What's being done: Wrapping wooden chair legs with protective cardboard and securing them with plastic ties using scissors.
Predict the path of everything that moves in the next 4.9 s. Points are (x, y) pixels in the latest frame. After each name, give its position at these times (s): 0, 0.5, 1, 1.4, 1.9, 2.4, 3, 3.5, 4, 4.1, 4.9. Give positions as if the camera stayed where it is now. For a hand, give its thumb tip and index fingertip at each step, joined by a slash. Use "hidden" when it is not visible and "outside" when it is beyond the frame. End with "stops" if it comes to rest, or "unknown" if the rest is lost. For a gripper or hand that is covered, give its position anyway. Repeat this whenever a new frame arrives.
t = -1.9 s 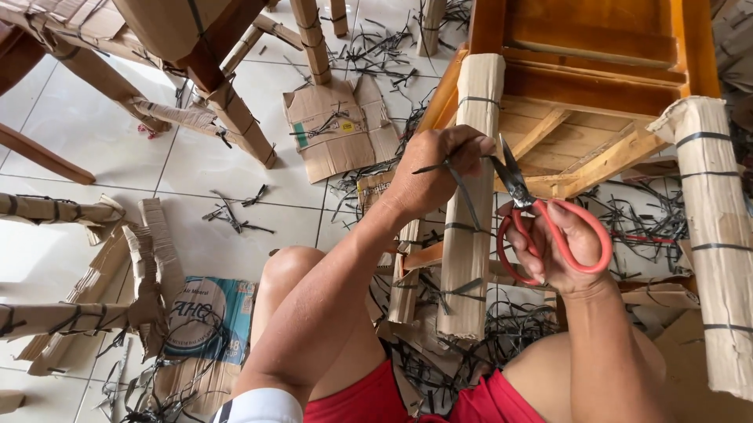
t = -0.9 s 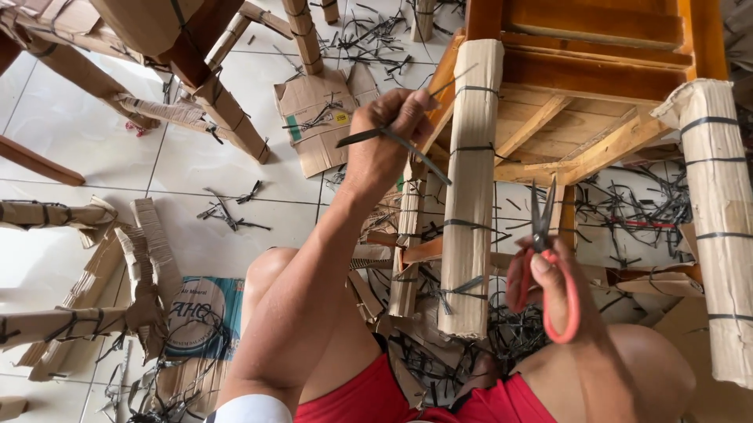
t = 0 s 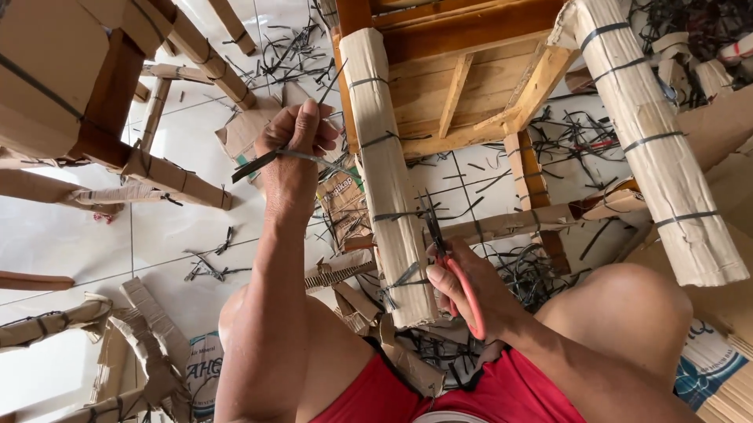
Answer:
red-handled scissors: (446, 261) (448, 242) (443, 248) (442, 227) (427, 178) (435, 164) (437, 119) (415, 109) (440, 109) (446, 136) (428, 127)
black plastic tie strip: (282, 153) (281, 154) (276, 159) (279, 161) (262, 171) (253, 177) (246, 185) (241, 188) (238, 190) (239, 191) (240, 199)
left hand: (311, 103)/(327, 113) (313, 104)/(330, 115) (306, 109)/(323, 119) (309, 109)/(327, 120) (288, 122)/(308, 132) (278, 128)/(298, 137) (269, 133)/(289, 142) (266, 137)/(284, 145) (261, 140)/(281, 148) (262, 142)/(281, 150) (265, 149)/(281, 159)
right hand: (428, 270)/(427, 255) (433, 243)/(426, 245) (436, 249)/(431, 265) (437, 224)/(426, 233) (417, 163)/(414, 191) (426, 148)/(422, 170) (442, 124)/(447, 107) (423, 113)/(430, 97) (429, 122)/(434, 120) (435, 142)/(438, 147) (416, 138)/(414, 136)

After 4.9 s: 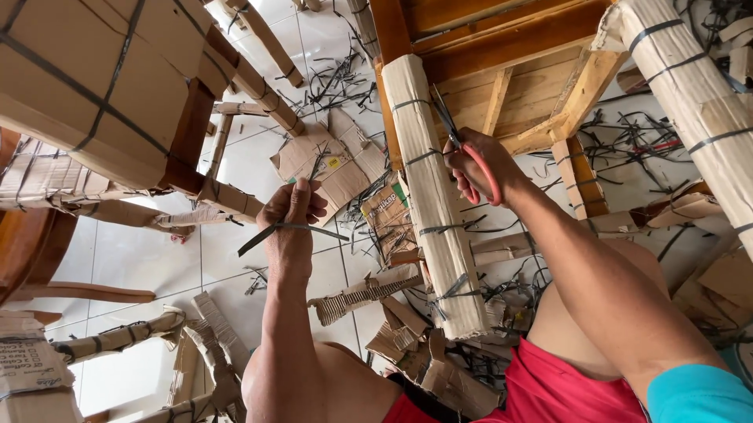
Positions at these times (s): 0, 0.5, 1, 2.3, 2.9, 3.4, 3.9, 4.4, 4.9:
red-handled scissors: (461, 148) (461, 144) (500, 174) (524, 323) stops
black plastic tie strip: (281, 226) (276, 228) (284, 225) (304, 251) (440, 286) (565, 317) (553, 281) (625, 180) (506, 226)
left hand: (303, 178)/(318, 186) (299, 181)/(314, 188) (308, 180)/(322, 189) (341, 204)/(359, 213) (570, 368)/(581, 296) (571, 330)/(564, 317) (527, 315)/(528, 314) (507, 332)/(496, 338) (495, 264)/(457, 236)
right hand: (449, 158)/(447, 156) (450, 150)/(449, 156) (482, 182)/(489, 176) (523, 317)/(526, 302) (578, 274)/(551, 276) (563, 295)/(558, 312) (590, 219)/(577, 245) (647, 160)/(629, 174) (523, 214)/(519, 234)

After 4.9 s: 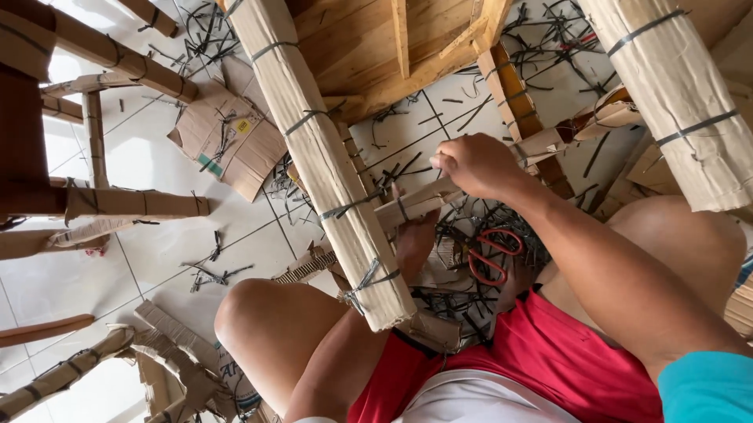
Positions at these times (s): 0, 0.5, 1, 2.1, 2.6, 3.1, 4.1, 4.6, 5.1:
black plastic tie strip: (428, 168) (441, 168) (426, 183) (436, 181) (437, 183) (430, 182) (437, 195) stops
left hand: (435, 206)/(393, 187) (443, 223)/(451, 228) (420, 205)/(416, 202) (438, 209)/(420, 180) (437, 212)/(441, 212) (442, 201)/(447, 203) (437, 201)/(440, 199) (434, 200)/(438, 201) (436, 194)/(441, 189)
right hand: (442, 151)/(444, 173) (446, 143)/(452, 160) (446, 164)/(446, 168) (446, 166)/(452, 180) (443, 171)/(450, 179) (439, 174)/(444, 182) (445, 186)/(445, 196) (453, 196)/(451, 201) (450, 197)/(447, 201)

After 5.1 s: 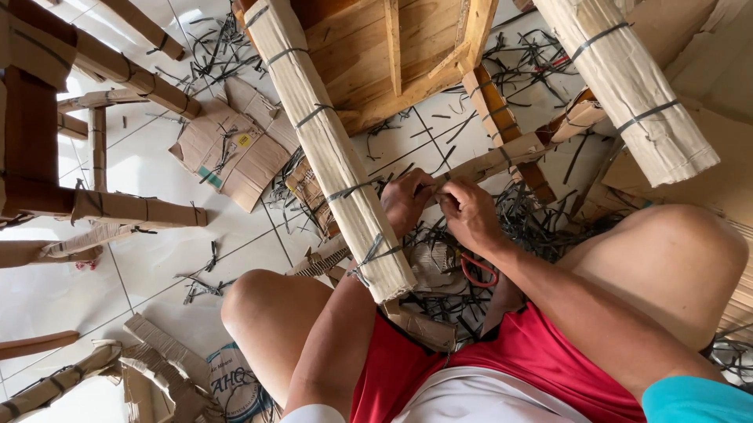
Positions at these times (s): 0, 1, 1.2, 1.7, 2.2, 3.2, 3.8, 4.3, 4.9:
left hand: (430, 190)/(435, 185) (424, 183)/(425, 170) (427, 177)/(424, 170) (416, 173)/(415, 162) (408, 186)/(404, 158) (428, 189)/(418, 153) (428, 196)/(429, 191) stops
right hand: (443, 193)/(441, 196) (428, 193)/(429, 184) (428, 194)/(429, 186) (439, 196)/(436, 188) (446, 202)/(439, 185) (446, 188)/(441, 185) (445, 192)/(439, 182) (449, 193)/(444, 183) (444, 188)/(442, 180)

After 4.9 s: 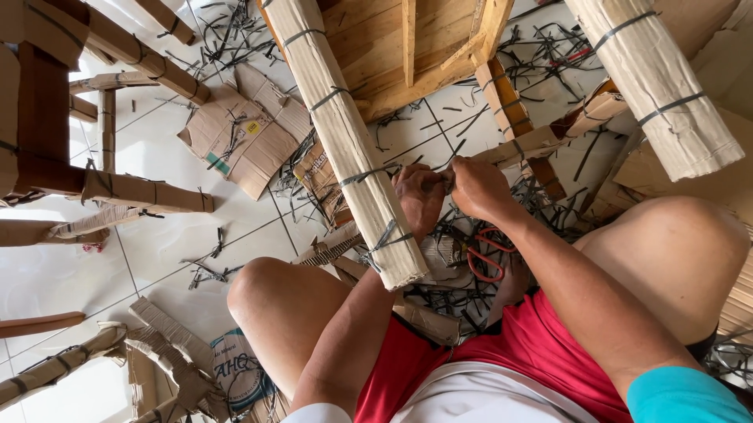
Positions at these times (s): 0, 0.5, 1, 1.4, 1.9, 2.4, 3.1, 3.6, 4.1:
black plastic tie strip: (448, 182) (446, 180) (443, 179) (443, 178) (442, 176) (439, 174) (444, 175) (445, 173) (436, 172)
left hand: (441, 186)/(442, 182) (436, 179)/(435, 180) (429, 178)/(427, 182) (434, 174)/(431, 178) (435, 168)/(439, 175) (434, 180)/(434, 172) (431, 162)/(430, 179) (441, 168)/(438, 170) (435, 168)/(437, 169)

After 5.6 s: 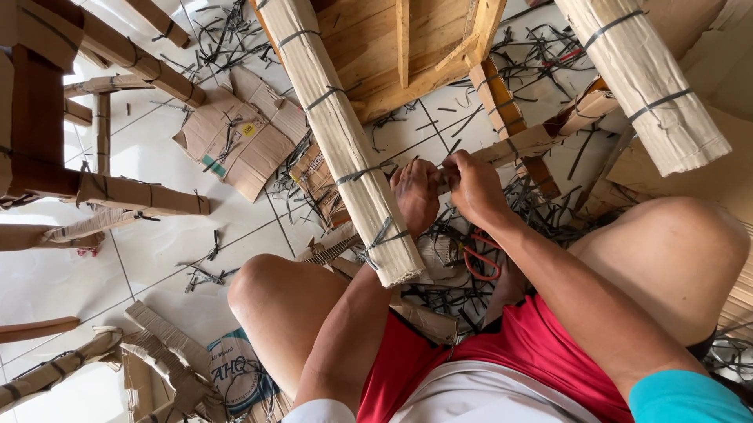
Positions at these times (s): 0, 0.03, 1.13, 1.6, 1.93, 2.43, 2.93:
right hand: (452, 160)/(443, 165) (452, 160)/(443, 165) (445, 174)/(451, 164) (443, 173)/(450, 165) (439, 173)/(440, 169) (445, 172)/(449, 172) (457, 178)/(450, 174)

